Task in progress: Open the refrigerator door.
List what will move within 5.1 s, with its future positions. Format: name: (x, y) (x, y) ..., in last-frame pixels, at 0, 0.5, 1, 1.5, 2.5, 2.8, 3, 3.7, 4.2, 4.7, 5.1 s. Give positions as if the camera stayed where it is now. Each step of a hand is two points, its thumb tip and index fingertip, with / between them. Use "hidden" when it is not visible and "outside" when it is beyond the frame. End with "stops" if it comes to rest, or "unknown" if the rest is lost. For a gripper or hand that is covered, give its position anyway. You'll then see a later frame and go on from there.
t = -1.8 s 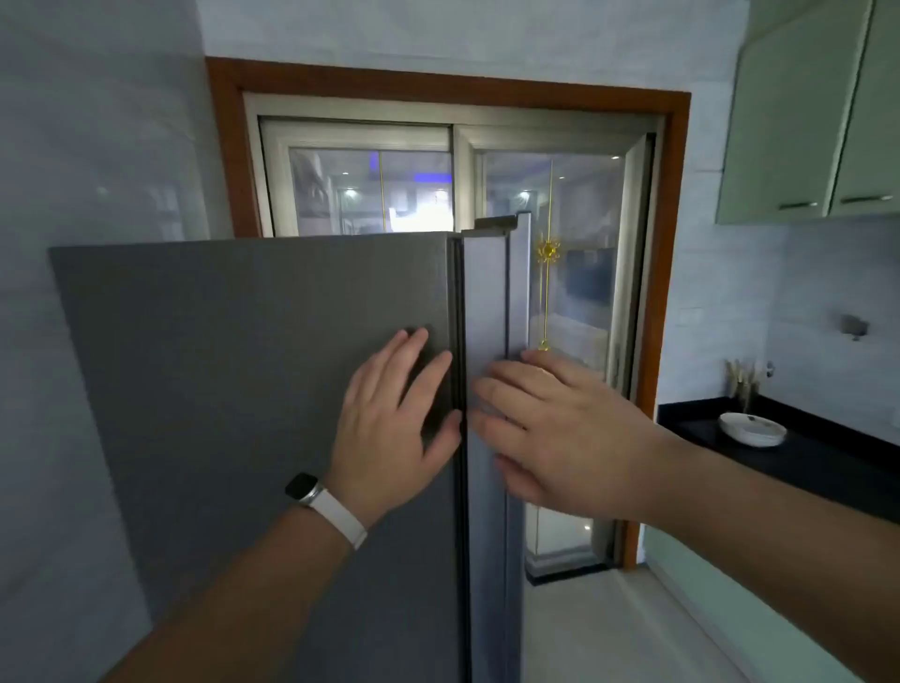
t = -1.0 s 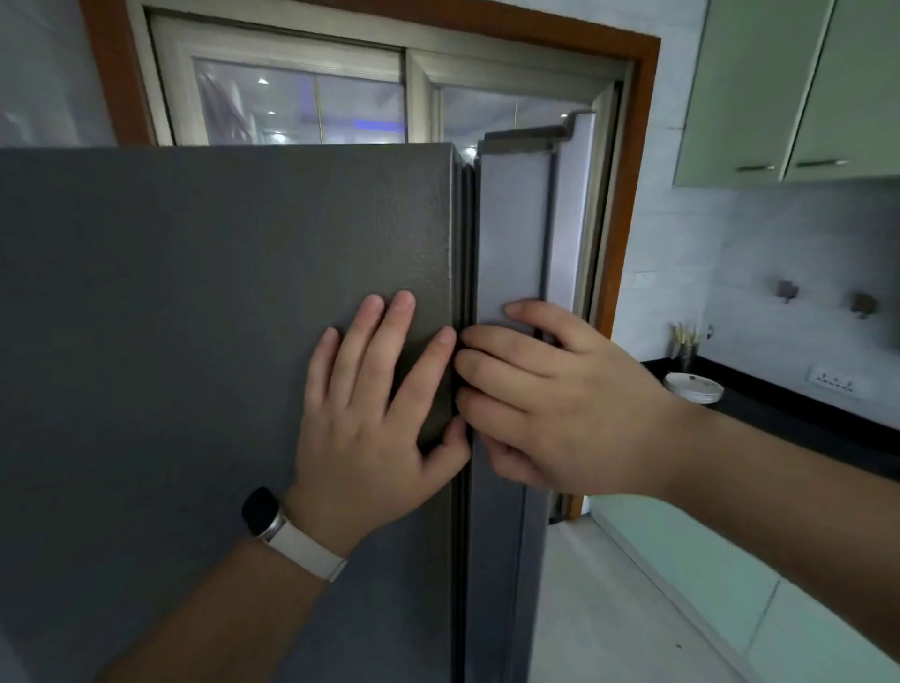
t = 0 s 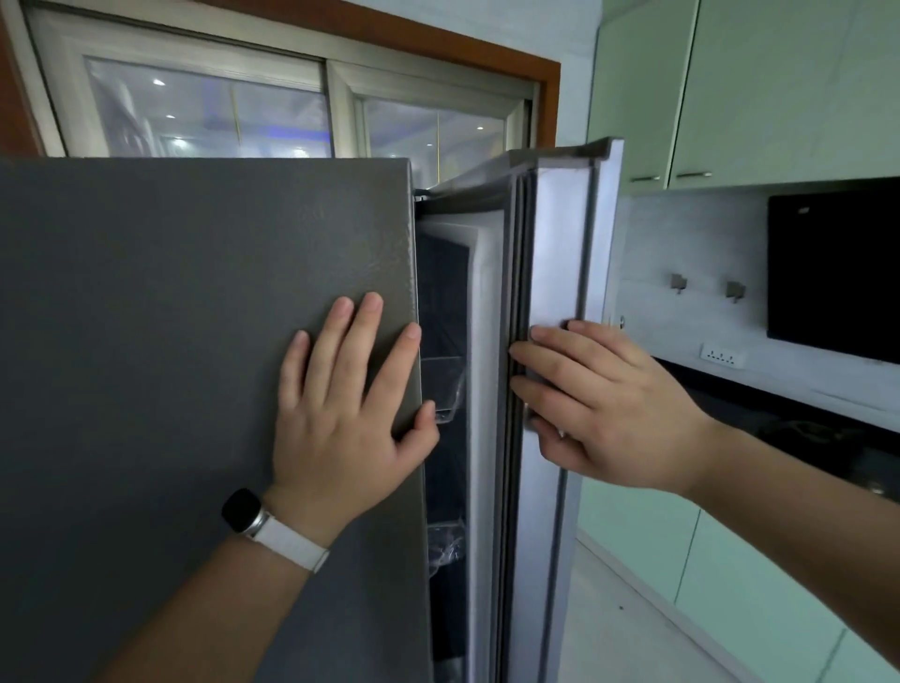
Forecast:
gray refrigerator door: (523, 415) (618, 388) (776, 322) (857, 319) (742, 293) (703, 275) (693, 270) (657, 274) (629, 285) (627, 290) (631, 282)
left hand: (417, 391)/(403, 319) (498, 396)/(502, 341) (594, 398)/(590, 344) (668, 369)/(676, 330) (684, 336)/(690, 298) (681, 325)/(690, 292) (678, 319)/(684, 289) (655, 306)/(659, 279) (641, 297)/(638, 271) (639, 296)/(631, 271) (657, 308)/(641, 296)
right hand: (535, 399)/(520, 371) (547, 401)/(533, 371) (634, 390)/(627, 359) (714, 369)/(705, 329) (698, 355)/(703, 322) (687, 341)/(694, 311) (683, 331)/(687, 305) (651, 320)/(652, 293) (626, 312)/(624, 291) (628, 315)/(621, 293) (644, 325)/(633, 310)

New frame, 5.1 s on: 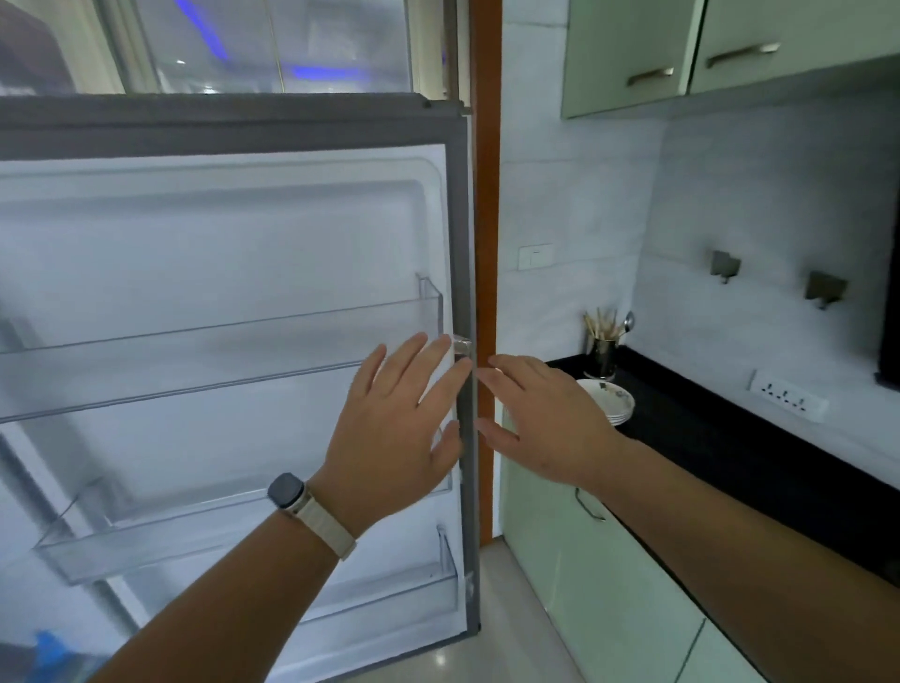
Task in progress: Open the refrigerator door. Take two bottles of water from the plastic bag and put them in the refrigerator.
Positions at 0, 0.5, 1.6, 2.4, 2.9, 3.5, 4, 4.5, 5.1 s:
left hand: (465, 407)/(459, 361) (487, 527)/(490, 479) unknown
right hand: (480, 421)/(483, 374) (540, 532)/(553, 478) unknown

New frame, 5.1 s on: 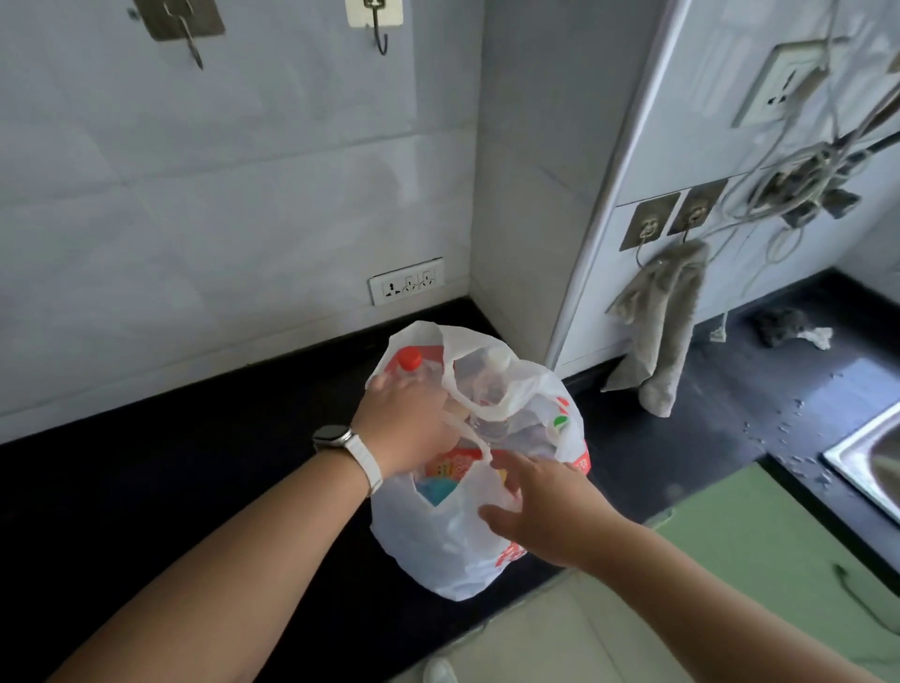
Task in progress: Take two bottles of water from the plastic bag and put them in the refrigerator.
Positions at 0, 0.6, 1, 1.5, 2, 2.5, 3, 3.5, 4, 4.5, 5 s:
white plastic bag with red print: (475, 458) (470, 461) (466, 464) (467, 467) (474, 465) (476, 464) (460, 476) (470, 469) (475, 450) (476, 458) (475, 450)
left hand: (448, 424)/(436, 418) (383, 444)/(395, 436) (350, 497)/(361, 496) (351, 512)/(366, 508) (365, 531)/(365, 547) (366, 521)/(370, 490) (405, 368)/(403, 339) (433, 341)/(426, 358) (446, 324)/(463, 309) (456, 325)/(464, 332) (457, 325)/(460, 329)
right hand: (476, 504)/(482, 457) (479, 528)/(469, 529) (471, 571)/(462, 573) (451, 581)/(439, 579) (482, 604)/(466, 583) (491, 581)/(479, 567) (532, 428)/(543, 386) (547, 382)/(559, 402) (555, 357)/(555, 344) (542, 383)/(531, 372) (546, 357)/(559, 363)

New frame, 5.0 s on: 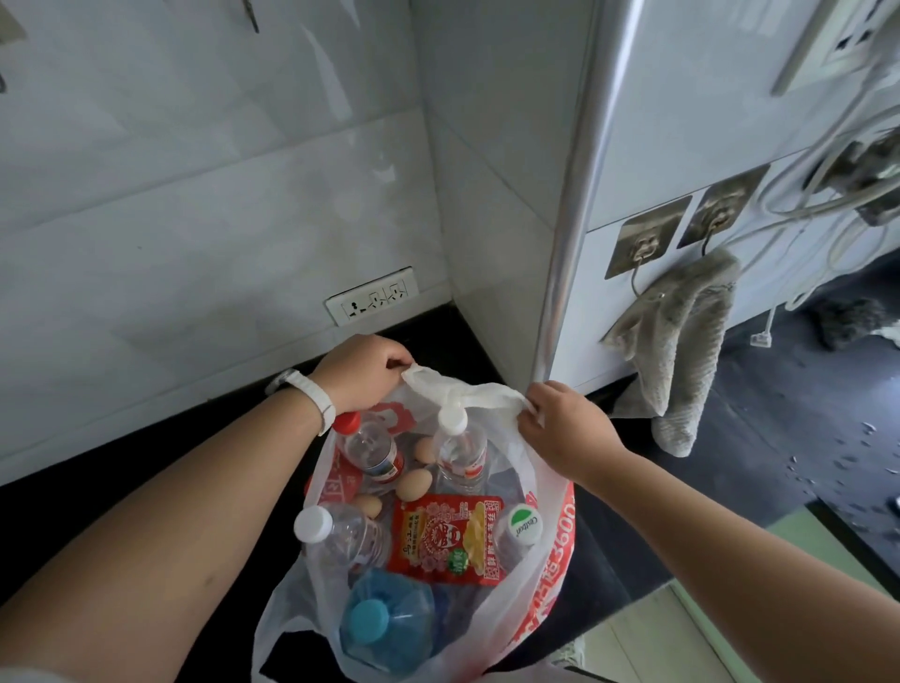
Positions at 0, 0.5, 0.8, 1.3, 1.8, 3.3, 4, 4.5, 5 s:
white plastic bag with red print: (429, 528) (428, 537) (423, 546) (436, 548) (436, 548) (436, 548) (436, 548) (436, 548) hidden
water bottle with white cap and red-white label: (346, 538) (346, 538) (346, 538) (346, 538) (344, 536) (255, 521) outside hidden hidden
water bottle with green label: (519, 534) (519, 534) (519, 534) (519, 534) (527, 530) (435, 473) outside outside hidden
left hand: (411, 366)/(418, 368) (389, 407)/(393, 406) (373, 409)/(380, 408) (304, 428)/(315, 423) (321, 564)/(311, 519) (287, 534)/(243, 500) outside unknown
right hand: (519, 407)/(532, 418) (514, 450)/(510, 447) (517, 466)/(522, 467) (541, 467)/(534, 441) (515, 568)/(517, 513) (445, 552)/(422, 460) outside unknown

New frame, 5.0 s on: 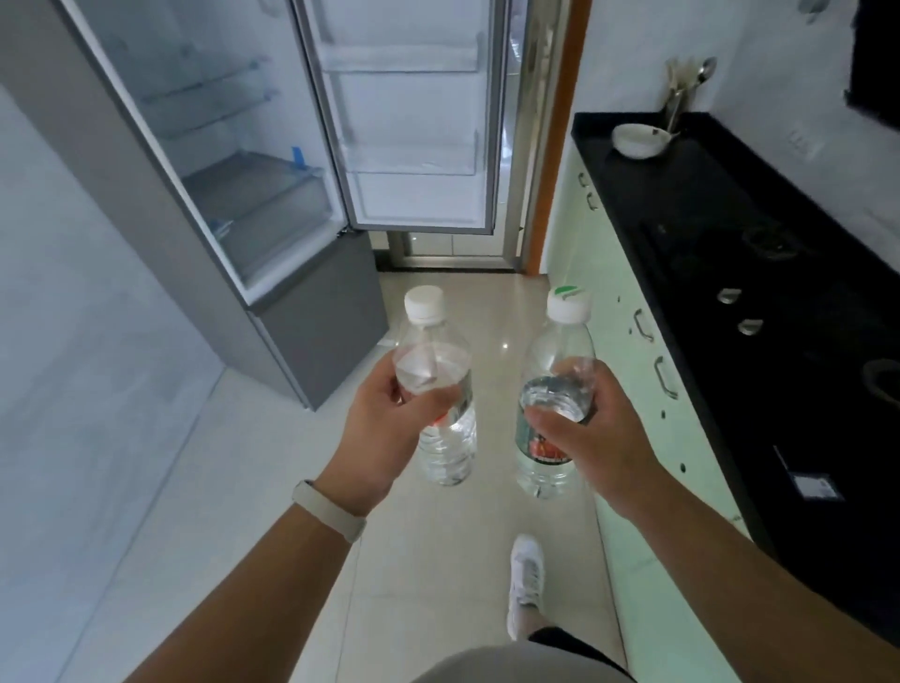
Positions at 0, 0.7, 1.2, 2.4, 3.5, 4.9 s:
water bottle with white cap and red-white label: (436, 391) (437, 197) (381, 189) (246, 128) (132, 7) (113, 23)
water bottle with green label: (554, 399) (500, 225) (447, 191) (300, 118) outside (157, 23)
left hand: (458, 392)/(444, 360) (451, 191)/(435, 188) (391, 179)/(378, 182) (255, 117)/(242, 126) outside (153, 49)/(115, 25)
right hand: (529, 416)/(548, 374) (484, 238)/(494, 218) (435, 202)/(441, 188) (292, 129)/(296, 116) (172, 10)/outside (171, 59)/(166, 41)

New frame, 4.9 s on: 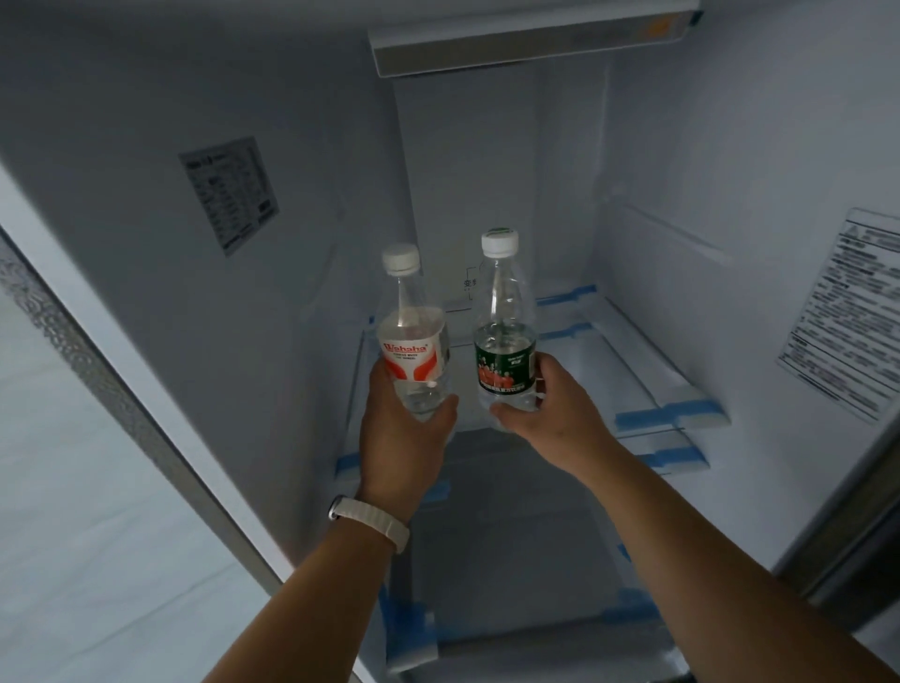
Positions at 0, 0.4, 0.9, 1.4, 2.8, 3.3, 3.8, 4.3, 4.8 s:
water bottle with white cap and red-white label: (413, 345) (421, 301) (424, 279) (425, 285) (425, 285) hidden hidden hidden hidden
water bottle with green label: (503, 341) (484, 293) (479, 272) (480, 278) (480, 278) hidden hidden hidden hidden
left hand: (459, 395)/(412, 351) (458, 346)/(417, 310) (454, 323)/(422, 290) (445, 346)/(435, 333) outside unknown
right hand: (485, 409)/(506, 364) (470, 359)/(491, 324) (469, 333)/(490, 304) (478, 346)/(492, 320) outside unknown

